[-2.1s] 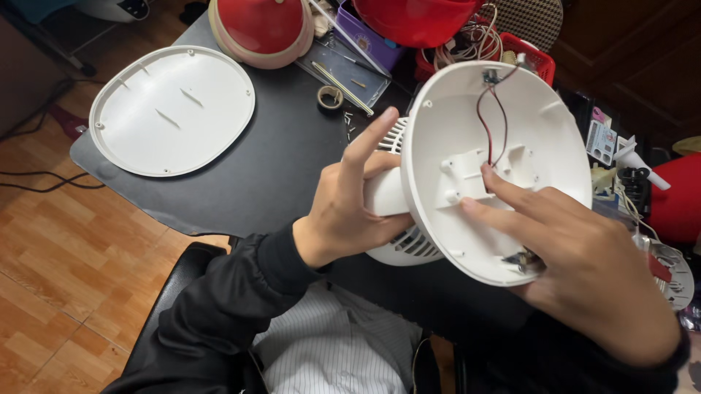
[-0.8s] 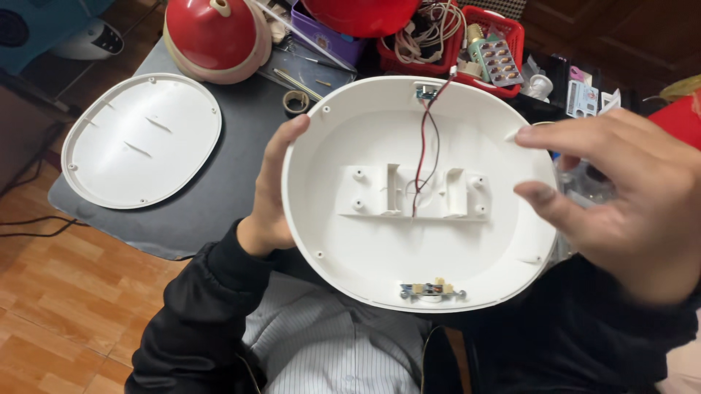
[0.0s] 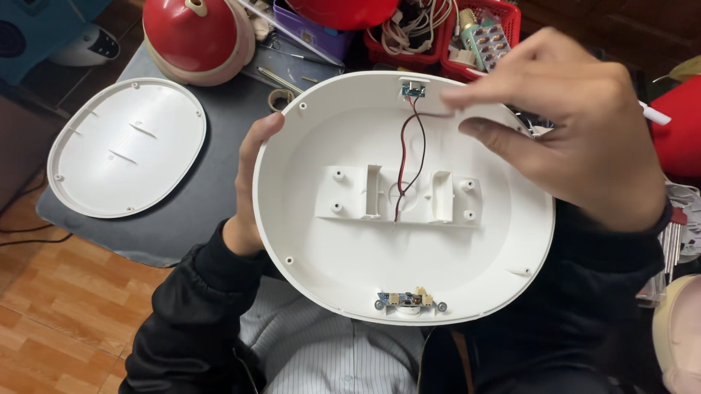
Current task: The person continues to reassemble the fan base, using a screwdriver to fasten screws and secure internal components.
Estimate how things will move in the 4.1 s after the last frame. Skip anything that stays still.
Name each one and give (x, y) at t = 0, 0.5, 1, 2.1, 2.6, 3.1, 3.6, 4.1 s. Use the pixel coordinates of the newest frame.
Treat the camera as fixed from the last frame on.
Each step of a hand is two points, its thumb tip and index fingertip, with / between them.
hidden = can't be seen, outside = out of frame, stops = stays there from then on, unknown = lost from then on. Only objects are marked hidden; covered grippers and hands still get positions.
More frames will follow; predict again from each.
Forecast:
white fan with open oval base: (403, 197) (399, 192) (400, 197) (398, 211) (397, 205) stops
red and black screwdriver: hidden hidden hidden (616, 59) (609, 89) (599, 58) (518, 114) (491, 144)
red and black wire with white connector: (404, 129) (399, 128) (399, 129) (399, 131) (406, 127) (405, 127) (415, 128) (392, 141)
left hand: (312, 208)/(273, 122) (226, 135)/(287, 109) (378, 89)/(432, 74) (381, 78)/(457, 73) (384, 74)/(442, 65) (378, 75)/(430, 84) (375, 76)/(403, 62) (387, 77)/(412, 109)
right hand: (457, 126)/(451, 99) (451, 135)/(447, 126) (449, 137)/(441, 122) (657, 125)/(648, 34) (678, 80)/(625, 57) (629, 61)/(588, 90) (458, 97)/(491, 121) (476, 145)/(458, 152)

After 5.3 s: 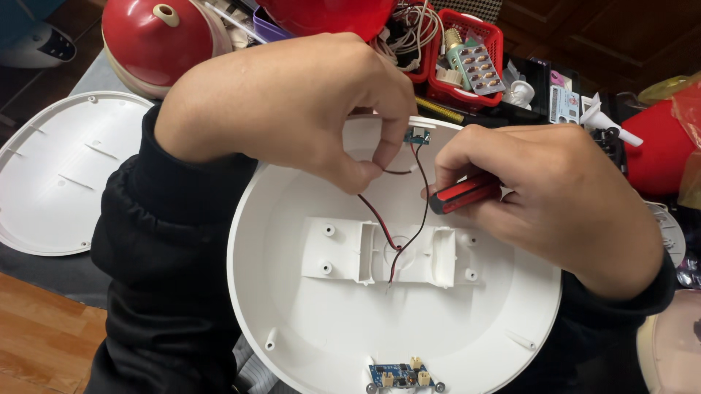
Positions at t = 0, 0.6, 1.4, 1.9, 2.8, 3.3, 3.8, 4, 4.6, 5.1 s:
red and black screwdriver: (480, 188) (478, 183) (494, 161) (488, 165) (478, 182) (478, 192) (479, 194) (550, 244) (388, 299) (427, 357)
red and black wire with white connector: (361, 197) (370, 185) (391, 261) (347, 275) (354, 227) (354, 227) (354, 227) (354, 227) (365, 249) (325, 278)
left hand: (364, 178)/(374, 171) (365, 166)/(375, 155) (350, 282)/(322, 279) (318, 332)/(261, 306) (365, 244)/(359, 221) (403, 197)/(432, 143) (391, 208)/(401, 130) (385, 205)/(404, 123) (340, 174)/(385, 132) (319, 155)/(395, 128)
right hand: (456, 192)/(453, 186) (449, 198)/(436, 174) (460, 171)/(447, 155) (462, 177)/(444, 154) (457, 195)/(433, 181) (441, 208)/(437, 199) (464, 193)/(434, 193) (453, 230)/(451, 220) (313, 255)/(325, 232) (357, 341)/(384, 338)

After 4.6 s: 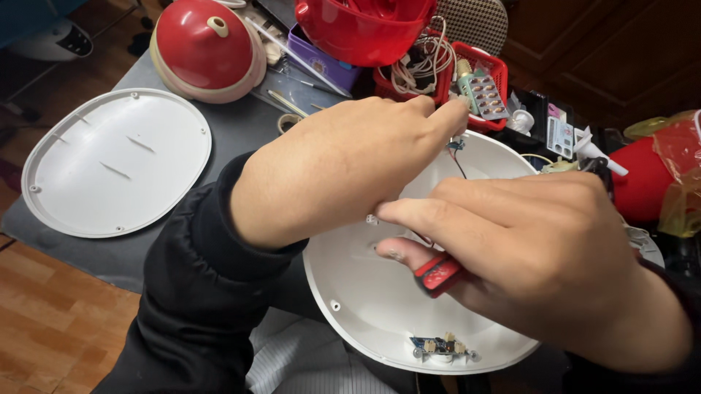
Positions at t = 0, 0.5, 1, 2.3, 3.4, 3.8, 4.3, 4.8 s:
red and black screwdriver: (447, 269) (474, 319) (483, 316) (472, 309) (472, 329) (469, 334) stops
red and black wire with white connector: (416, 234) (377, 259) (432, 269) (432, 262) (426, 263) (424, 263) (424, 265) (419, 273)
left hand: (383, 175)/(429, 141) (368, 157)/(436, 139) (384, 154)/(439, 134) (381, 164)/(442, 132) (404, 178)/(445, 133) (393, 171)/(446, 134) (384, 165)/(449, 127) (389, 167)/(448, 134)
right hand: (384, 232)/(393, 214) (415, 306)/(434, 307) (438, 331)/(446, 333) (454, 315)/(439, 323) (455, 324)/(447, 333) (450, 318)/(446, 330) (445, 322)/(445, 335) (442, 332)/(441, 343)

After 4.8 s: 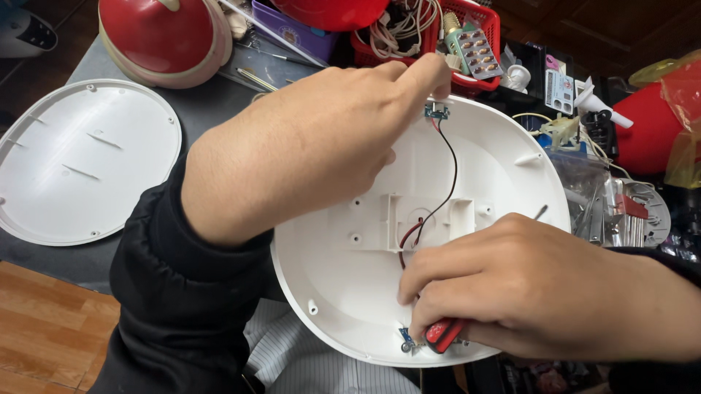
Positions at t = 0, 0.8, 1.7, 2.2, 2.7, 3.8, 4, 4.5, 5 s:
red and black screwdriver: (456, 323) (461, 358) (451, 354) (554, 201) (634, 82) (597, 93) (607, 94) (600, 96) (594, 95)
red and black wire with white connector: (401, 258) (398, 262) (388, 266) (387, 281) stops
left hand: (363, 144)/(424, 99) (360, 138)/(414, 90) (359, 140)/(417, 93) (368, 145)/(428, 97) (376, 162)/(437, 108) (411, 128)/(442, 96) (413, 127)/(440, 98) (411, 128)/(441, 98) (408, 123)/(436, 97)
right hand: (428, 319)/(428, 331) (445, 354)/(416, 311) (444, 341)/(392, 300) unknown

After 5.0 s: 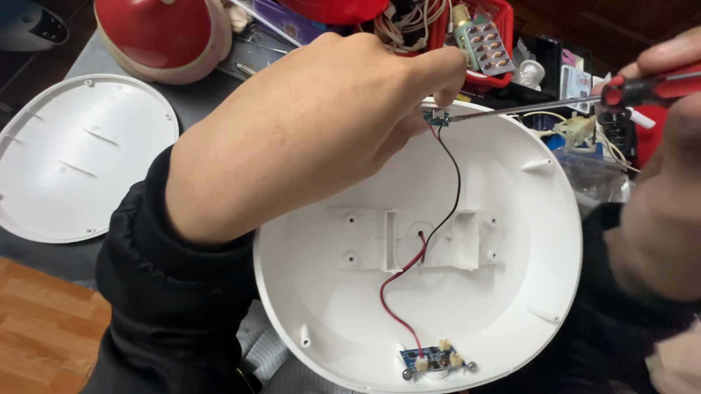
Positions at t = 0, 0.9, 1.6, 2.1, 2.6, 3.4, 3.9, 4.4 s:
red and black screwdriver: (613, 94) (592, 77) (592, 55) (592, 48) (579, 57) (561, 59) (558, 64) (560, 52)
left hand: (404, 122)/(434, 95) (391, 119)/(377, 117) (391, 114)/(377, 112) (389, 107)/(375, 114) (385, 113)/(378, 117) (383, 116)/(380, 116) (384, 114)/(368, 117) (382, 114)/(370, 118)
right hand: outside/(642, 63) outside/(633, 20) (697, 64)/(643, 21) (695, 71)/(639, 33) (694, 82)/(683, 22) (676, 80)/outside (626, 19)/(584, 45) outside/(595, 27)

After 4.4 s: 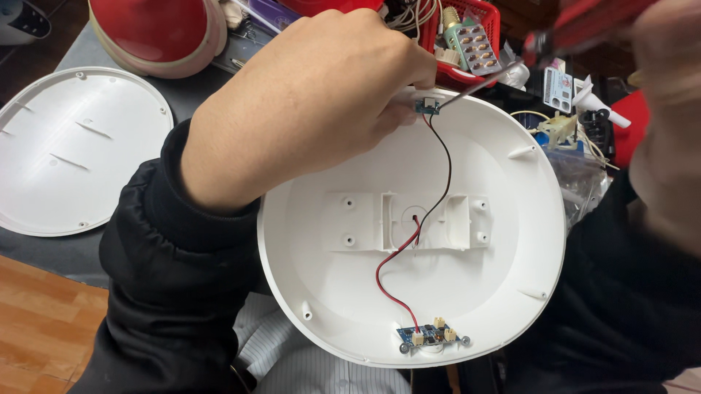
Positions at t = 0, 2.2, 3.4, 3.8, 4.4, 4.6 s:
red and black screwdriver: (548, 46) (566, 65) (567, 61) (562, 59) (572, 56) (655, 38)
left hand: (385, 104)/(374, 107) (389, 107)/(382, 104) (394, 109)/(384, 103) (396, 111)/(389, 102) (393, 109)/(385, 102) (398, 112)/(396, 100)
right hand: (670, 48)/(577, 25) (686, 27)/(586, 28) (669, 8)/(630, 21) outside/(578, 11) outside/(604, 14) outside/(679, 6)

